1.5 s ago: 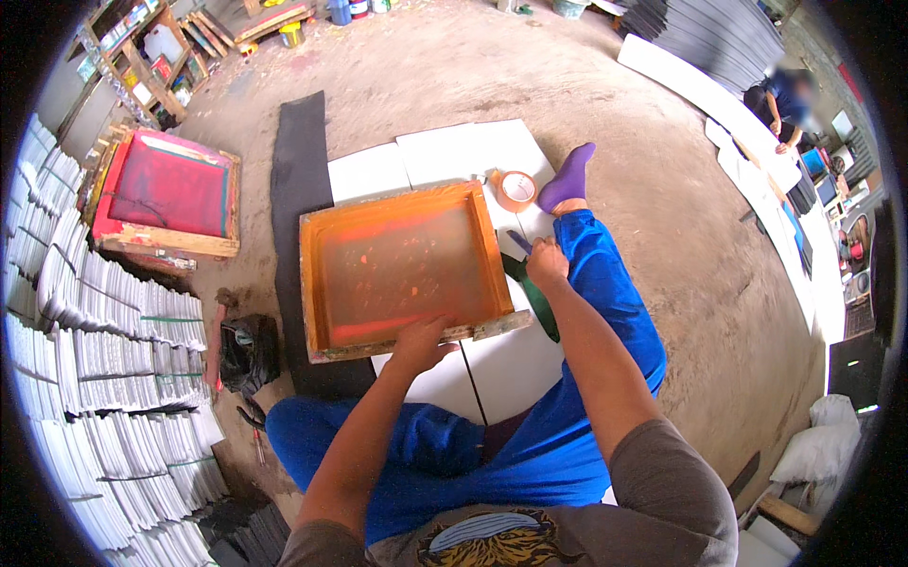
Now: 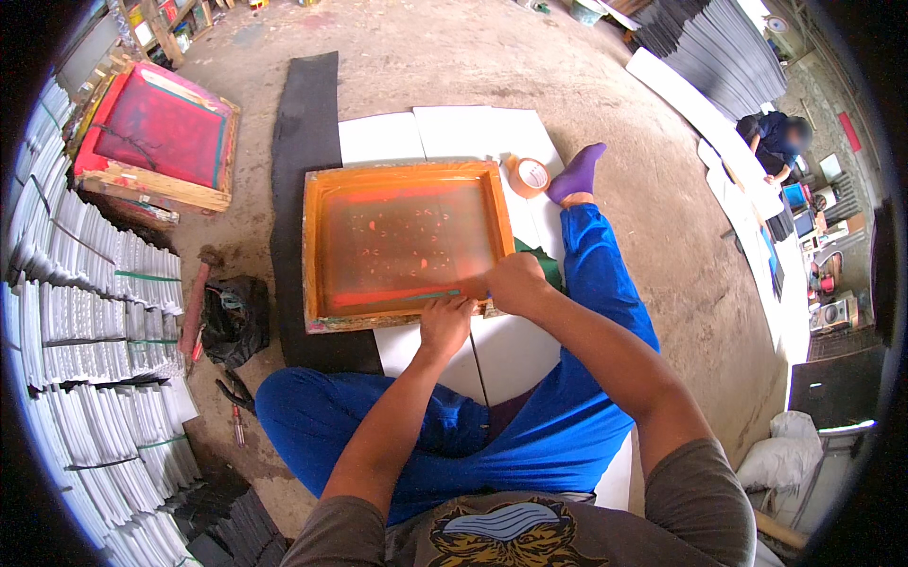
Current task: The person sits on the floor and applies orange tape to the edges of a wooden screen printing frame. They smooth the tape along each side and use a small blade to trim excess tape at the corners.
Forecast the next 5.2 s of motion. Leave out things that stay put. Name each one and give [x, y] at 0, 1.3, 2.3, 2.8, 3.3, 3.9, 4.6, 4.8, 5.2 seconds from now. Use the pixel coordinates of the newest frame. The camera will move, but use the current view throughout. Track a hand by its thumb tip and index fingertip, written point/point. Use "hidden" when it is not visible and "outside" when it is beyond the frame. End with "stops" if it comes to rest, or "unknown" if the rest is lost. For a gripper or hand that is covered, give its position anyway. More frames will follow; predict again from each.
blue utility knife: hidden hidden hidden [491, 294] [551, 248] [554, 264] stops
left hand: [469, 310]/[470, 303] [466, 310]/[470, 304] [467, 310]/[472, 303] [468, 311]/[472, 302] [465, 314]/[470, 306] [462, 315]/[466, 302] [459, 322]/[464, 302] [453, 318]/[457, 293] [444, 323]/[447, 302]
right hand: [501, 294]/[503, 291] [489, 291]/[490, 290] [469, 289]/[487, 276] [497, 277]/[503, 270] [551, 261]/[562, 253] [475, 327]/[478, 296] [476, 321]/[475, 301] stops

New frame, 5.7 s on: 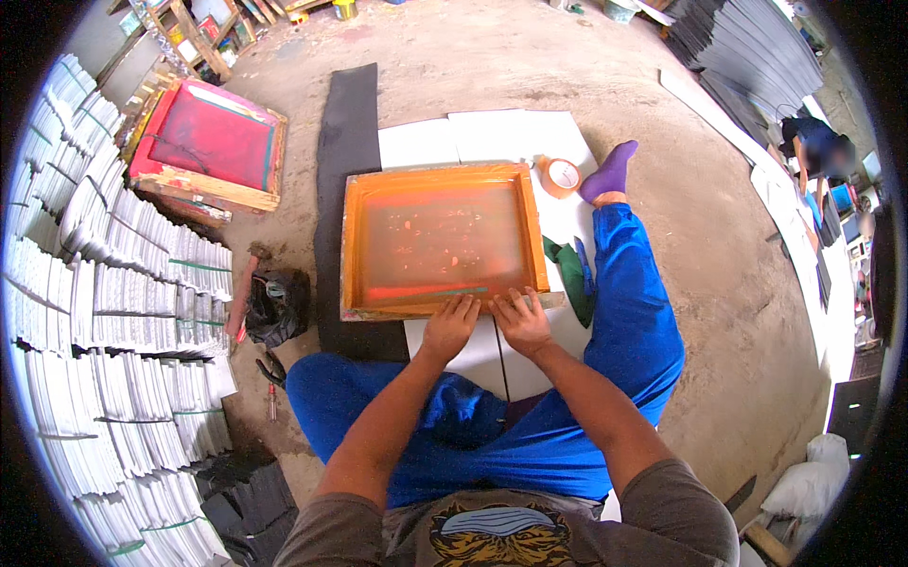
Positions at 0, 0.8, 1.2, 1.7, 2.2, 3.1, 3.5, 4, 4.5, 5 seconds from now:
left hand: [470, 321]/[473, 300] [364, 327]/[372, 306] [352, 329]/[369, 314] [369, 330]/[385, 308] [367, 332]/[393, 320] [370, 313]/[345, 323] [369, 313]/[339, 308] [438, 348]/[428, 302] [523, 327]/[518, 290] [516, 319]/[519, 297]
right hand: [500, 319]/[495, 304] [478, 321]/[472, 294] [468, 324]/[453, 300] [445, 330]/[425, 304] [441, 330]/[413, 314] [399, 346]/[386, 311] [418, 361]/[404, 323] [466, 358]/[476, 313] [534, 316]/[533, 284] [531, 316]/[530, 294]

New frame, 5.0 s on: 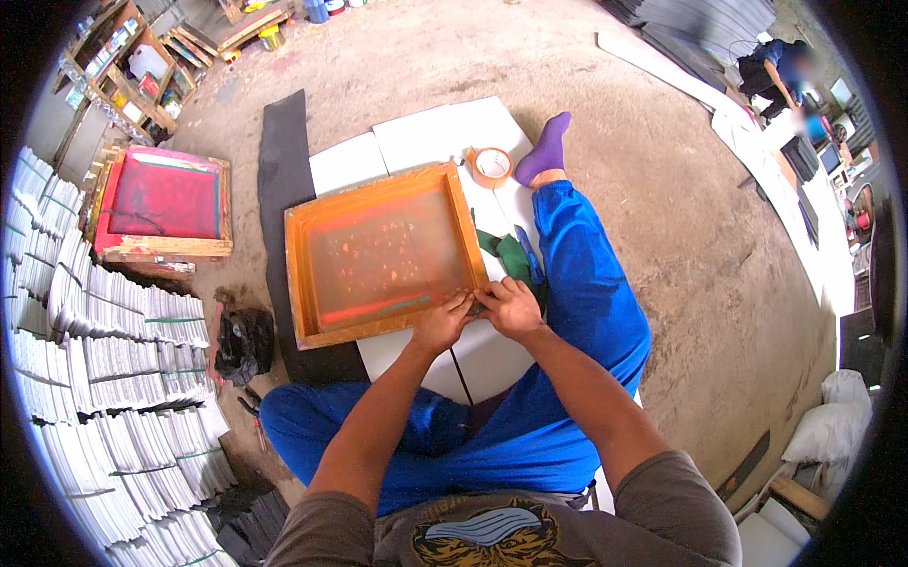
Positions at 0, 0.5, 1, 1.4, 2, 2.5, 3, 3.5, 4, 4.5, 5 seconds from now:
left hand: [471, 319]/[471, 296] [472, 324]/[472, 299] [476, 320]/[457, 296] [479, 318]/[461, 300] [467, 304]/[457, 309] [463, 302]/[454, 304] [462, 304]/[451, 299] [440, 357]/[430, 310] [397, 367]/[379, 319] [385, 363]/[349, 322] [347, 332]/[306, 307]
right hand: [486, 314]/[479, 293] [489, 292]/[506, 271] [472, 315]/[475, 289] [481, 319]/[480, 283] [481, 302]/[481, 290] [481, 298]/[485, 291] [471, 308]/[477, 284] [441, 333]/[445, 303] [429, 315]/[446, 305] [429, 319]/[444, 308] [438, 315]/[450, 296]

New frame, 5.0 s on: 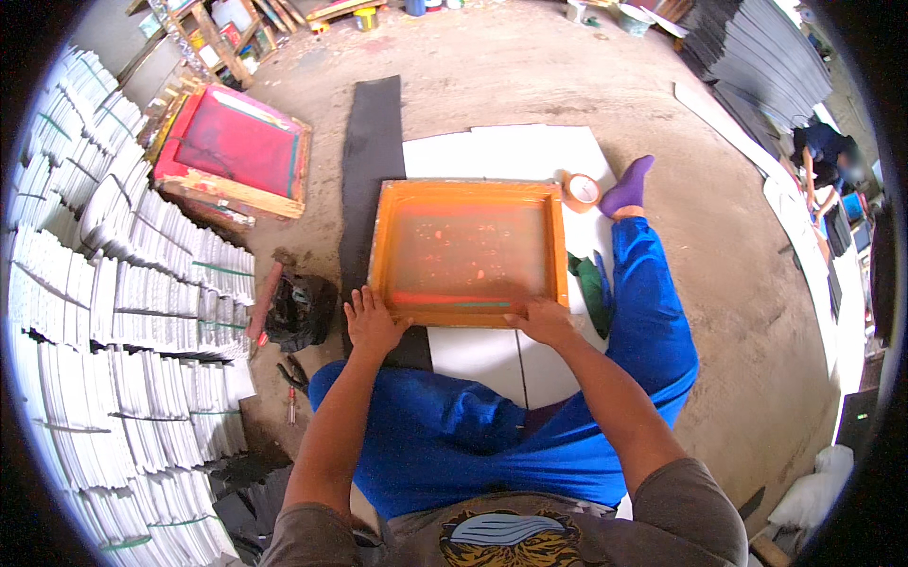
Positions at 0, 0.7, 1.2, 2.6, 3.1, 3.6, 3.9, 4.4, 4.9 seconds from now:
left hand: [410, 320]/[371, 288] [399, 327]/[359, 301] [476, 342]/[477, 319] [482, 349]/[478, 332] [478, 349]/[477, 331] [482, 348]/[482, 329] [483, 348]/[484, 329] [483, 341]/[489, 332] [484, 338]/[492, 330]
right hand: [506, 320]/[518, 305] [523, 297]/[533, 298] [553, 294]/[567, 285] [560, 346]/[560, 318] [558, 348]/[562, 327] [546, 327]/[556, 311] [559, 311]/[566, 292] [571, 302]/[582, 280] [564, 298]/[576, 279]

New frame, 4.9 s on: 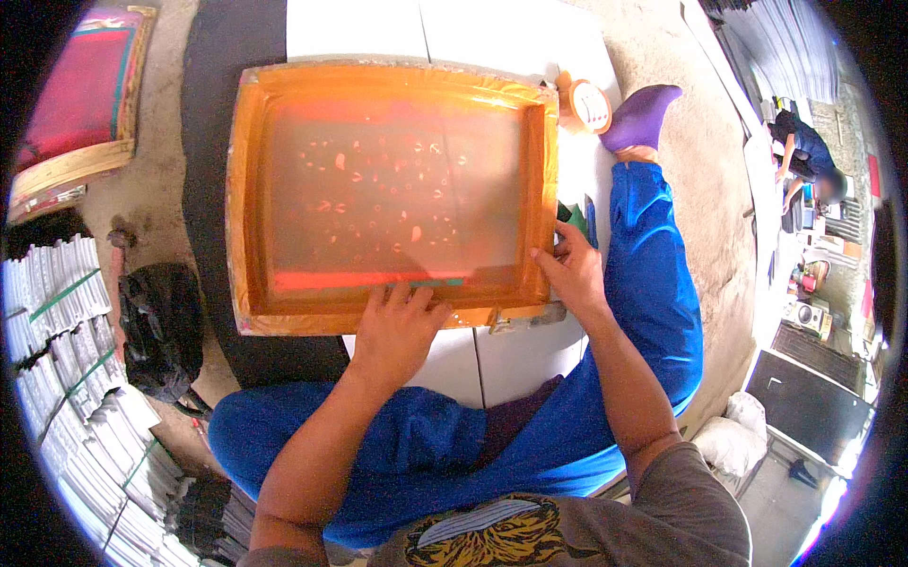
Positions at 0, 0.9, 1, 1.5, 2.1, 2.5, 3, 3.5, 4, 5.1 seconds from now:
orange-taped wooden screen printing frame: [392, 196] [349, 172] [351, 173] [370, 150] [364, 171] [363, 177] [364, 174] [362, 173] [366, 168] [376, 155]
left hand: [425, 321]/[437, 305] [325, 266]/[319, 297] [323, 266]/[317, 295] [268, 205]/[245, 219] [308, 323]/[267, 289] [309, 328]/[273, 294] [313, 318]/[283, 292] [312, 316]/[285, 292] [317, 315]/[286, 294] [322, 299]/[303, 285]
right hand: [535, 252]/[552, 223] [507, 122]/[519, 99] [512, 124]/[523, 105] [533, 209]/[550, 204] [361, 356]/[351, 316] [366, 367]/[349, 336] [366, 362]/[349, 330] [374, 367]/[355, 326] [352, 361]/[340, 300] [356, 306]/[354, 293]

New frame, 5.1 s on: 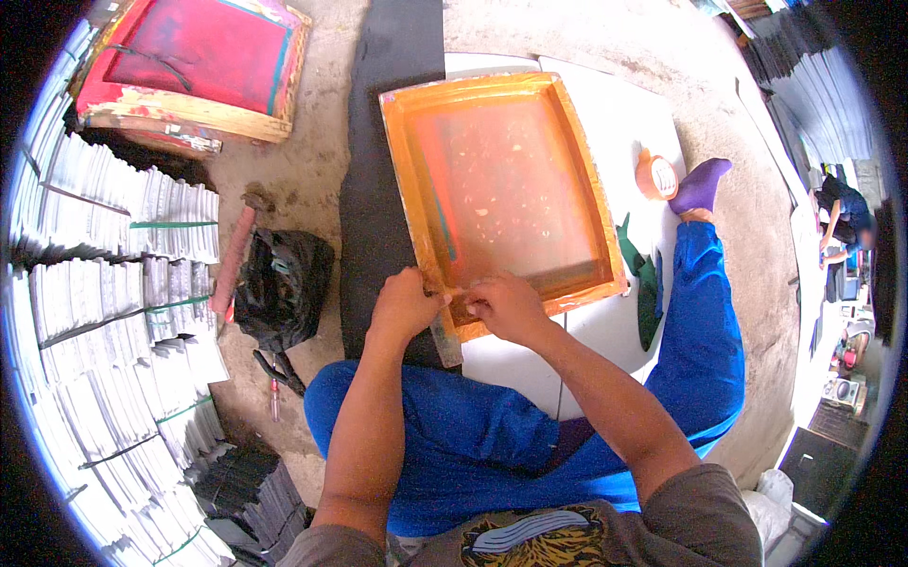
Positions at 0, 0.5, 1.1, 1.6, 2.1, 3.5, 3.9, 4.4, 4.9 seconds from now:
orange-taped wooden screen printing frame: [501, 198] [503, 199] [504, 199] [497, 194] [498, 195] [523, 208] stops
blue utility knife: [658, 281] [658, 281] [658, 281] [658, 281] [658, 281] [658, 281] [658, 281] [658, 281] [651, 263]
roll of orange tape: [657, 177] [657, 177] [657, 177] [657, 177] [646, 179] [612, 353] [598, 361] [594, 372] [598, 370]
left hand: [445, 300]/[427, 288] [447, 300]/[432, 289] [449, 301]/[432, 288] [434, 295]/[408, 262] [442, 259]/[417, 234] [561, 328]/[552, 325] [547, 340]/[539, 340] [541, 351]/[536, 355] [538, 355]/[533, 357]
right hand: [469, 313]/[467, 305] [466, 294]/[462, 282] [460, 279]/[462, 265] [593, 214]/[604, 201] [642, 193]/[643, 189] [613, 347]/[610, 336] [601, 352]/[598, 344] [594, 363]/[590, 352] [638, 276]/[642, 270]

